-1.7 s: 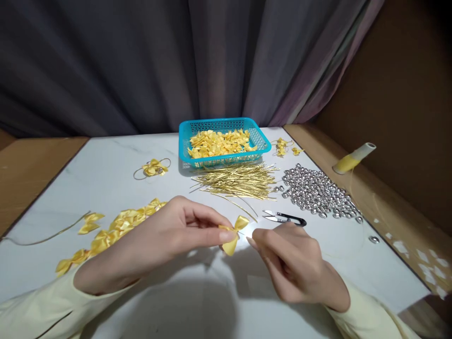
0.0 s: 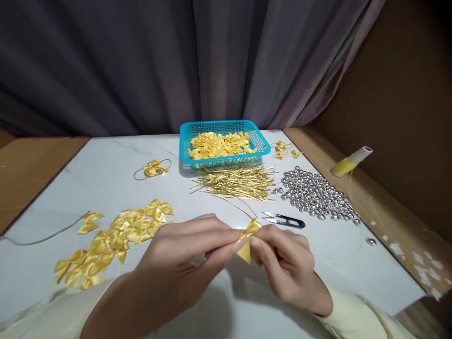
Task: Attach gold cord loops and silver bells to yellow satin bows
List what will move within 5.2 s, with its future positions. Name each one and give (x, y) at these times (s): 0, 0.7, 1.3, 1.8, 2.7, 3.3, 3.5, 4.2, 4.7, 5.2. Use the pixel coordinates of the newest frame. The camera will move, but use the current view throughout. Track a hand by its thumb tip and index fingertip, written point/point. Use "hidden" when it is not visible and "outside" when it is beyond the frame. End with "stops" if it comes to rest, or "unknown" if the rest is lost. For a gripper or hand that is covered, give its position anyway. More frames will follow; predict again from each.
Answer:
yellow satin bow: (247, 238) (249, 240) (234, 261) (240, 267) (249, 260) (251, 246) (249, 247) (247, 247) (248, 245) (250, 235)
gold cord piece: hidden hidden hidden hidden (227, 299) (229, 277) (229, 271) (231, 254) (247, 233) (243, 241)
left hand: (234, 244)/(248, 251) (231, 254)/(240, 266) (233, 253)/(234, 270) (250, 265)/(234, 278) (261, 261)/(256, 285) (253, 232)/(243, 257) (256, 242)/(244, 263) (252, 240)/(253, 259) (250, 240)/(252, 263) (251, 230)/(253, 255)
right hand: (255, 243)/(252, 260) (257, 250)/(250, 271) (243, 249)/(250, 254) (239, 252)/(252, 264) (269, 245)/(258, 254) (253, 230)/(259, 243) (251, 233)/(260, 243) (245, 234)/(253, 251) (254, 222)/(266, 236) (251, 213)/(259, 235)

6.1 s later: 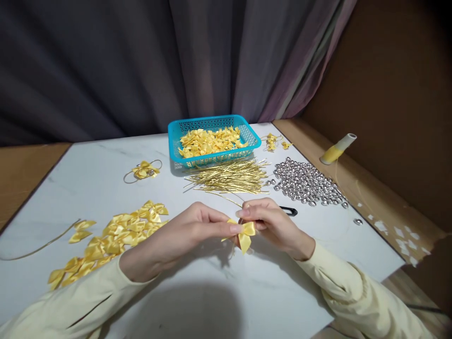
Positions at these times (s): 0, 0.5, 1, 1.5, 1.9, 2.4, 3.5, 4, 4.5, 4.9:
yellow satin bow: (242, 234) (243, 235) (247, 243) (247, 242) (247, 270) (246, 250) (252, 237) (292, 213) (298, 217) (298, 217)
gold cord piece: (237, 230) (237, 232) (237, 239) (239, 235) (258, 224) (258, 214) (262, 223) hidden hidden hidden
left hand: (244, 231)/(247, 248) (246, 232)/(246, 253) (242, 243)/(258, 251) (246, 242)/(253, 259) (251, 266)/(257, 286) (250, 247)/(250, 268) (256, 236)/(253, 257) (291, 213)/(290, 226) (288, 213)/(293, 220) (291, 215)/(294, 220)
right hand: (238, 215)/(255, 227) (239, 216)/(256, 228) (231, 224)/(248, 242) (232, 223)/(248, 241) (262, 179)/(285, 200) (278, 164)/(296, 187) (288, 167)/(279, 181) (300, 190)/(304, 193) (310, 195)/(306, 199) (306, 184)/(304, 187)

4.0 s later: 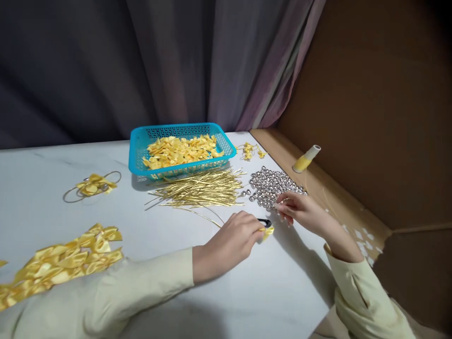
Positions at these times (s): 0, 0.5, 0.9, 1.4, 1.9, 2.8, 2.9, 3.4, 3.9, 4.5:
yellow satin bow: (266, 233) (273, 234) (274, 234) (274, 235) (274, 233) (271, 250) (269, 255) (222, 245) (187, 249) (143, 231)
gold cord piece: hidden hidden hidden hidden hidden hidden hidden (226, 232) (175, 282) (186, 201)
small silver bell: hidden hidden hidden hidden (268, 208) hidden hidden hidden hidden (157, 224)
threaded sewing needle: hidden (275, 208) (273, 207) (269, 206) (266, 204) (251, 219) (248, 222) hidden hidden hidden
left hand: (265, 233)/(265, 246) (263, 230)/(269, 237) (267, 232)/(270, 237) (267, 232)/(270, 234) (269, 230)/(271, 240) (269, 248)/(269, 262) (265, 255)/(267, 266) (218, 244)/(228, 247) (169, 255)/(186, 268) (132, 232)/(159, 242)
right hand: (274, 207)/(278, 208) (285, 209)/(281, 214) (280, 199)/(278, 202) (278, 202)/(275, 205) (271, 205)/(274, 211) (266, 225)/(250, 225) (265, 227)/(249, 226) (269, 223)/(254, 220) unknown

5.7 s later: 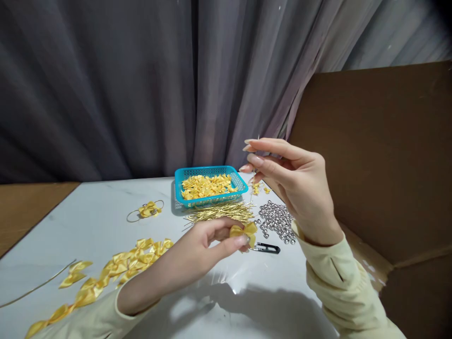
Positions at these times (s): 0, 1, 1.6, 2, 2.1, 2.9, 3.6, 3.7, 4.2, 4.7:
yellow satin bow: (244, 233) (240, 235) (243, 225) (244, 231) (244, 232) (243, 242) (244, 240) (244, 240) (249, 241) (245, 238)
gold cord piece: (249, 205) (249, 227) hidden hidden hidden (244, 229) (253, 229) (255, 231) (253, 230) hidden
small silver bell: hidden hidden (238, 231) (240, 236) (240, 238) (233, 248) (238, 245) (240, 244) (242, 246) (235, 243)
threaded sewing needle: (257, 144) hidden (270, 170) (266, 185) (265, 187) (255, 223) (271, 196) (273, 196) (258, 201) (256, 202)
left hand: (247, 237)/(252, 238) (247, 237)/(244, 230) (241, 221)/(242, 235) (241, 223)/(241, 234) (242, 227)/(241, 235) (239, 230)/(243, 248) (240, 229)/(239, 250) (241, 229)/(240, 251) (247, 226)/(247, 245) (242, 225)/(239, 243)
right hand: (253, 160)/(250, 149) (276, 175)/(276, 164) (272, 182)/(270, 172) (267, 198)/(258, 197) (267, 202)/(256, 201) (255, 219)/(254, 219) (274, 189)/(274, 196) (274, 187)/(276, 195) (256, 190)/(258, 197) (261, 199)/(260, 203)

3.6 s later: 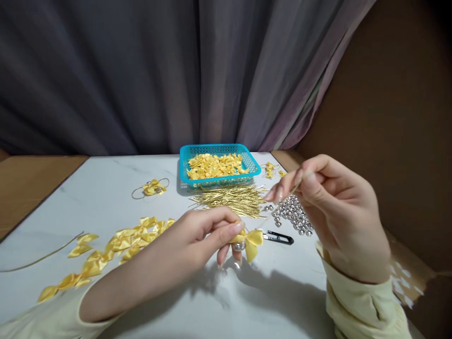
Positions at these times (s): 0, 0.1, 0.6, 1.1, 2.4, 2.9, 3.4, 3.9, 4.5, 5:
yellow satin bow: (248, 240) (249, 240) (254, 241) (250, 236) (249, 244) (252, 258) (255, 267) (256, 267) (254, 262) (249, 258)
gold cord piece: (261, 227) (263, 229) (261, 226) hidden (251, 225) (254, 238) hidden hidden hidden hidden
small silver bell: (239, 246) (241, 245) (245, 247) (236, 241) (233, 249) (235, 261) (236, 270) (236, 271) (232, 265) (229, 262)
threaded sewing needle: (295, 186) (299, 186) (272, 190) (270, 192) (255, 219) (256, 230) (257, 237) (257, 238) (256, 234) (252, 231)
left hand: (244, 226)/(240, 252) (245, 226)/(242, 252) (253, 221)/(251, 245) (246, 219)/(241, 240) (247, 222)/(247, 245) (249, 234)/(244, 262) (254, 236)/(245, 266) (252, 238)/(243, 269) (252, 234)/(246, 262) (249, 231)/(243, 261)
right hand: (302, 175)/(302, 187) (302, 171)/(306, 185) (270, 175)/(273, 185) (278, 188)/(275, 194) (256, 215)/(265, 222) (249, 220)/(264, 226) (250, 230)/(266, 236) (251, 225)/(267, 235) (248, 221)/(263, 231) (249, 219)/(262, 228)

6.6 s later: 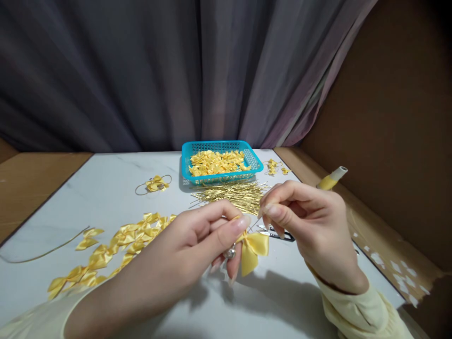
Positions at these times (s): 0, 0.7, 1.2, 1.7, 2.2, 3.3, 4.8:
yellow satin bow: (249, 248) (250, 248) (251, 250) (255, 264) (246, 254) (245, 242) (246, 217)
gold cord piece: (252, 227) (252, 227) (253, 227) hidden hidden hidden (245, 235)
small silver bell: (230, 252) (230, 253) (231, 255) (231, 268) (222, 257) (221, 245) (239, 229)
threaded sewing needle: (257, 220) (257, 221) (256, 223) (254, 235) (248, 231) hidden hidden
left hand: (250, 225)/(246, 252) (248, 224)/(245, 251) (251, 226)/(247, 252) (258, 234)/(251, 265) (249, 222)/(239, 258) (248, 219)/(247, 245) (234, 213)/(239, 220)
right hand: (261, 206)/(268, 219) (262, 205)/(270, 221) (258, 209)/(267, 224) (250, 219)/(262, 232) (249, 214)/(256, 225) (245, 214)/(253, 223) (261, 195)/(260, 187)

